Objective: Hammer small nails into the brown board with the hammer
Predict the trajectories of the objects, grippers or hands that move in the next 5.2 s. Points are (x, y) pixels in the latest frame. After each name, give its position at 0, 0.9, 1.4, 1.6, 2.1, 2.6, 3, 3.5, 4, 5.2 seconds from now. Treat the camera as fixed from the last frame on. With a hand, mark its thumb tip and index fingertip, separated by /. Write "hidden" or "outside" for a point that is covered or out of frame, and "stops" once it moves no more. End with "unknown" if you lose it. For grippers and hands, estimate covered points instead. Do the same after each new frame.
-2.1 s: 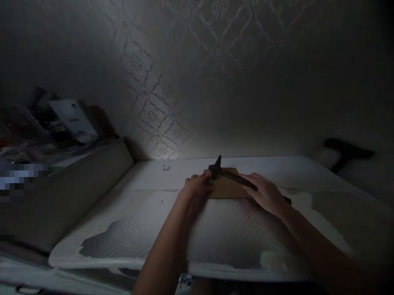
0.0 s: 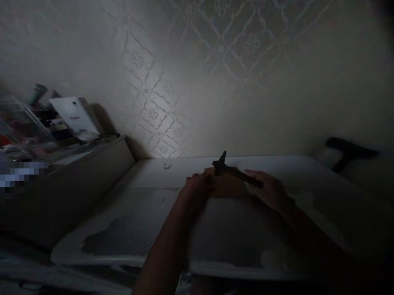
black hammer: (247, 179) (272, 178) (271, 180) (270, 180) (272, 182) (272, 182) (272, 182) (272, 182) (272, 182) (270, 178)
small metal nail: hidden hidden hidden hidden hidden hidden hidden (211, 166) (217, 177) (218, 179)
left hand: (214, 188)/(211, 180) (214, 189)/(211, 180) (215, 188)/(211, 180) (216, 190)/(212, 180) (190, 168)/(191, 166) (163, 171)/(166, 170) (161, 171)/(160, 172) (207, 165)/(206, 168) (217, 177)/(214, 180) (216, 179)/(216, 180)
right hand: (251, 183)/(244, 173) (271, 179)/(270, 175) (270, 181)/(270, 178) (260, 178)/(258, 172) (235, 186)/(232, 179) (235, 186)/(232, 179) (236, 185)/(232, 178) (235, 186)/(231, 178) (235, 185)/(231, 178) (268, 180)/(269, 179)

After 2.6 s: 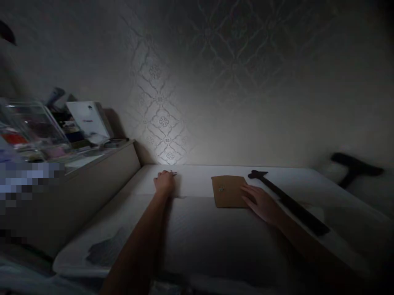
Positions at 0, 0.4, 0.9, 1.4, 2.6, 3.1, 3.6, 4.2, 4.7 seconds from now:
black hammer: (281, 194) (281, 194) (281, 194) (281, 194) (279, 190) (260, 185) (257, 188) stops
small metal nail: hidden hidden (220, 174) (225, 186) (226, 188) (225, 187) hidden hidden hidden
left hand: (170, 178)/(172, 176) (168, 177)/(166, 178) (216, 173)/(215, 177) (225, 186)/(222, 190) (224, 188)/(223, 189) (223, 181)/(224, 183) (221, 178)/(225, 183) (219, 173)/(225, 182) (217, 172)/(225, 180)
right hand: (244, 197)/(240, 189) (244, 196)/(240, 188) (244, 196)/(239, 188) (243, 196)/(239, 188) (277, 192)/(277, 191) (262, 190)/(255, 182) (260, 192)/(252, 184) stops

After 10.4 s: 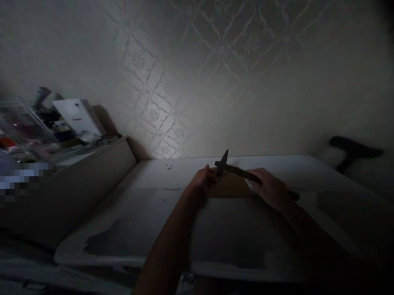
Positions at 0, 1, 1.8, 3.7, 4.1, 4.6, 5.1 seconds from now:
black hammer: (251, 176) (273, 179) (273, 179) (274, 183) stops
small metal nail: hidden hidden hidden hidden hidden (170, 166) (192, 155)
right hand: (253, 181)/(245, 173) (272, 179)/(269, 174) (271, 181)/(269, 175) (235, 187)/(229, 180) stops

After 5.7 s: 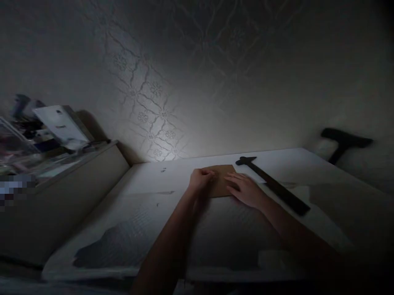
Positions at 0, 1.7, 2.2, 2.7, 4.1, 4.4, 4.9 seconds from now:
black hammer: (268, 179) (261, 169) (243, 175) stops
left hand: (214, 175)/(214, 177) (216, 192)/(212, 176) stops
right hand: (228, 186)/(223, 179) (260, 172)/(258, 166) (244, 178)/(236, 170) (245, 179)/(238, 171) stops

